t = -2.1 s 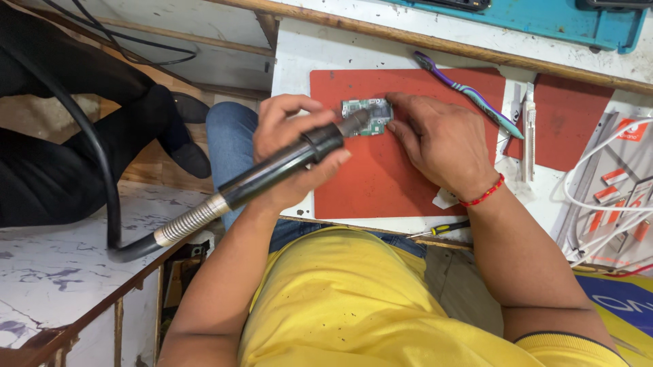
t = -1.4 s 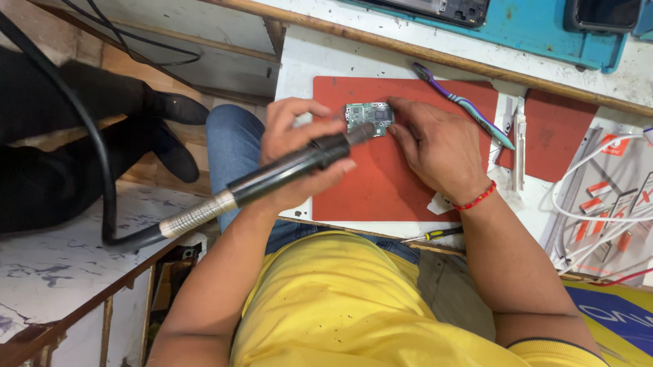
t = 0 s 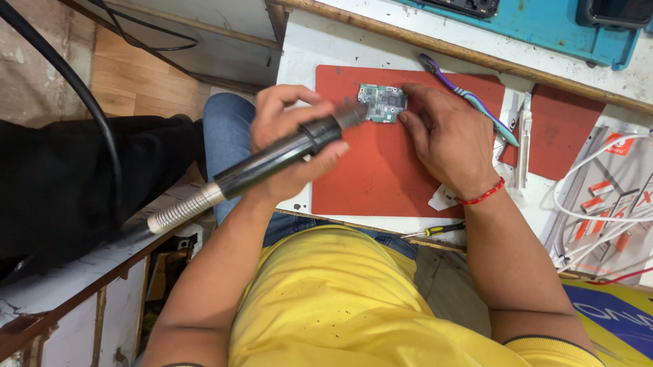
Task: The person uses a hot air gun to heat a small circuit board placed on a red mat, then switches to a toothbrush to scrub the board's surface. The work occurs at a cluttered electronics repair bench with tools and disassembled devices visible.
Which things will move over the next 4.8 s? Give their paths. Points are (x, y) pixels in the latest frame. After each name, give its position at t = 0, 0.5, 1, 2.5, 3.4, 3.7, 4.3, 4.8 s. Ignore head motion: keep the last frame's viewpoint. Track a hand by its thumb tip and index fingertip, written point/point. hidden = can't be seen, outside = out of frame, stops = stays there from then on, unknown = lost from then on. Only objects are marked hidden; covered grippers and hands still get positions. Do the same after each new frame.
black hot air gun: (273, 159) (275, 160) (329, 148) hidden hidden hidden hidden hidden
small green circuit board: (383, 103) (385, 94) (385, 94) (385, 94) (403, 107) (401, 110) (395, 112) (395, 111)
purple and teal toothbrush: (468, 97) (468, 97) (468, 97) (468, 97) (499, 126) (493, 136) (427, 148) (425, 151)
crumpled white paper scrap: (443, 198) (443, 198) hidden (480, 168) (497, 154) stops
left hand: (346, 148)/(326, 110) (348, 148)/(324, 108) (274, 167)/(280, 142) (368, 116)/(359, 57) (378, 130)/(372, 96) (382, 134)/(375, 98) (380, 131)/(372, 102) (379, 133)/(366, 105)
right hand: (402, 116)/(406, 90) (389, 128)/(405, 83) (380, 142)/(368, 107) (471, 178)/(480, 158) (493, 116)/(498, 114) (493, 137)/(483, 118) (443, 158)/(425, 119) (439, 172)/(417, 133)

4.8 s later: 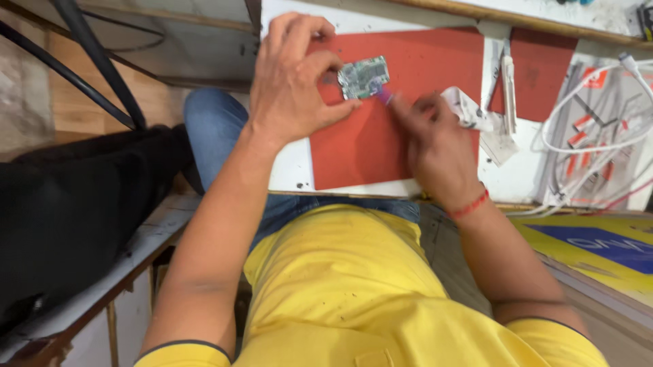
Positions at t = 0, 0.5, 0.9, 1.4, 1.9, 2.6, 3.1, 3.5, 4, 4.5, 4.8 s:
purple and teal toothbrush: (397, 107) (393, 100) (397, 96) (414, 98) (396, 123) (390, 100) (393, 113) (388, 77) (398, 92) (388, 105) (379, 117)
right hand: (419, 139)/(391, 102) (409, 118)/(393, 88) (407, 129)/(385, 97) (417, 134)/(394, 92) (413, 145)/(381, 103) (410, 146)/(385, 103) (416, 141)/(389, 97) (405, 121)/(389, 81) (417, 129)/(398, 90) (414, 135)/(388, 98) (405, 139)/(375, 103)

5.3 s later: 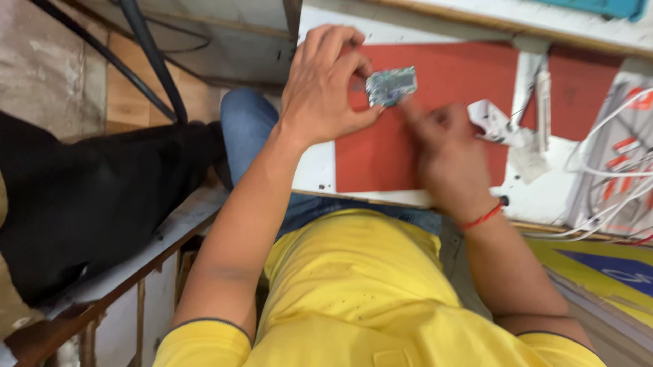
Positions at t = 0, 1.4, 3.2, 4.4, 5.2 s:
purple and teal toothbrush: (410, 110) (406, 97) (405, 123) (406, 119) (421, 105)
left hand: (375, 111)/(363, 84) (374, 109)/(361, 65) unknown
right hand: (425, 142)/(399, 102) (427, 133)/(405, 93) (413, 143)/(399, 104) (425, 145)/(406, 109) (438, 142)/(420, 102)

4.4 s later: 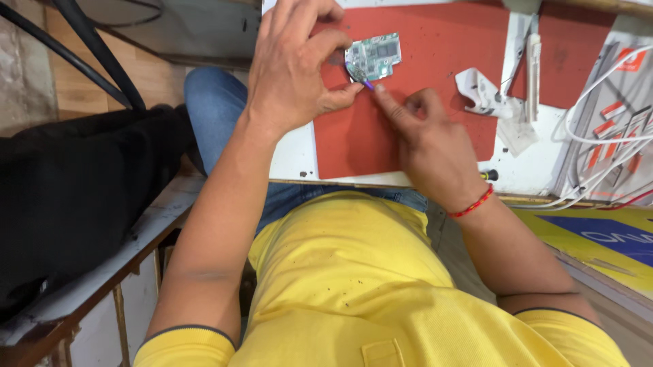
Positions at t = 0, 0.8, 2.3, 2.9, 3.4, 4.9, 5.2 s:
small green circuit board: (373, 57) (366, 59) (369, 61) (362, 67) (363, 62) stops
purple and teal toothbrush: (385, 98) (399, 82) (398, 90) (406, 74) (408, 74) (384, 92) (417, 74)
left hand: (348, 92)/(342, 54) (348, 91)/(338, 58) (352, 89)/(340, 42) (344, 90)/(330, 49) (348, 89)/(339, 46) (346, 89)/(330, 49) (347, 84)/(330, 45)
right hand: (406, 125)/(383, 87) (420, 120)/(398, 78) (407, 109)/(389, 70) (406, 101)/(386, 66) (413, 120)/(385, 77) (391, 111)/(374, 77) (418, 100)/(401, 57)

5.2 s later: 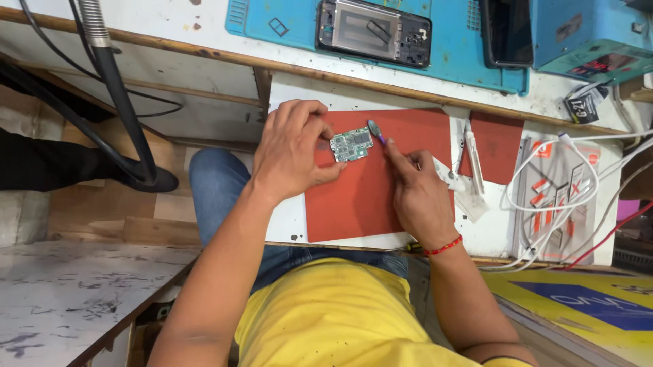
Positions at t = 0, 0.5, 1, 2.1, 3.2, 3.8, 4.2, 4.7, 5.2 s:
small green circuit board: (351, 144) (344, 144) (345, 141) (353, 145) (355, 146) (356, 158) (350, 147) stops
purple and teal toothbrush: (394, 154) (375, 154) (381, 146) (366, 172) (381, 163) (386, 181) (382, 159) (387, 163) (381, 158)
left hand: (341, 160)/(328, 133) (337, 165)/(322, 138) (337, 162)/(318, 141) (338, 168)/(323, 142) stops
right hand: (395, 173)/(381, 142) (382, 182)/(362, 150) (395, 179)/(374, 148) (385, 192)/(364, 162) (394, 192)/(372, 162) (396, 191)/(373, 156) (396, 195)/(375, 162) (399, 195)/(376, 162) (393, 188)/(371, 157)

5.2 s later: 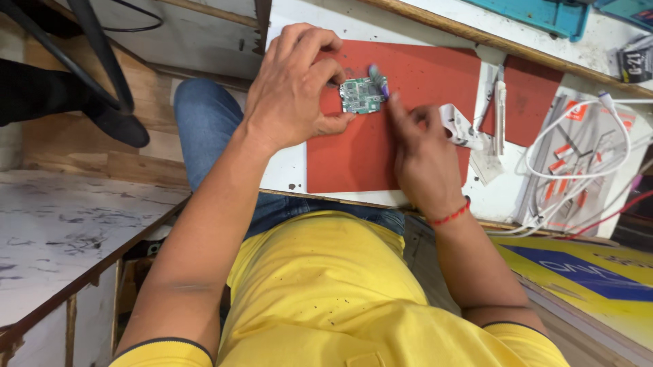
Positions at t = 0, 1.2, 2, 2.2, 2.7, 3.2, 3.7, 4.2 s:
purple and teal toothbrush: (397, 109) (372, 114) (381, 117) (409, 105) (401, 104) (408, 98) (398, 100) (398, 109)
left hand: (345, 117)/(336, 87) (347, 116)/(340, 65) (345, 113)/(336, 79) (345, 115)/(337, 83) (347, 114)/(338, 75) (348, 110)/(341, 74) (348, 112)/(339, 79) (349, 114)/(339, 81)
right hand: (406, 144)/(386, 106) (389, 143)/(366, 106) (394, 136)/(378, 103) (410, 140)/(391, 103) (406, 134)/(388, 100) (408, 134)/(393, 96) (404, 134)/(387, 95) (413, 143)/(393, 104)

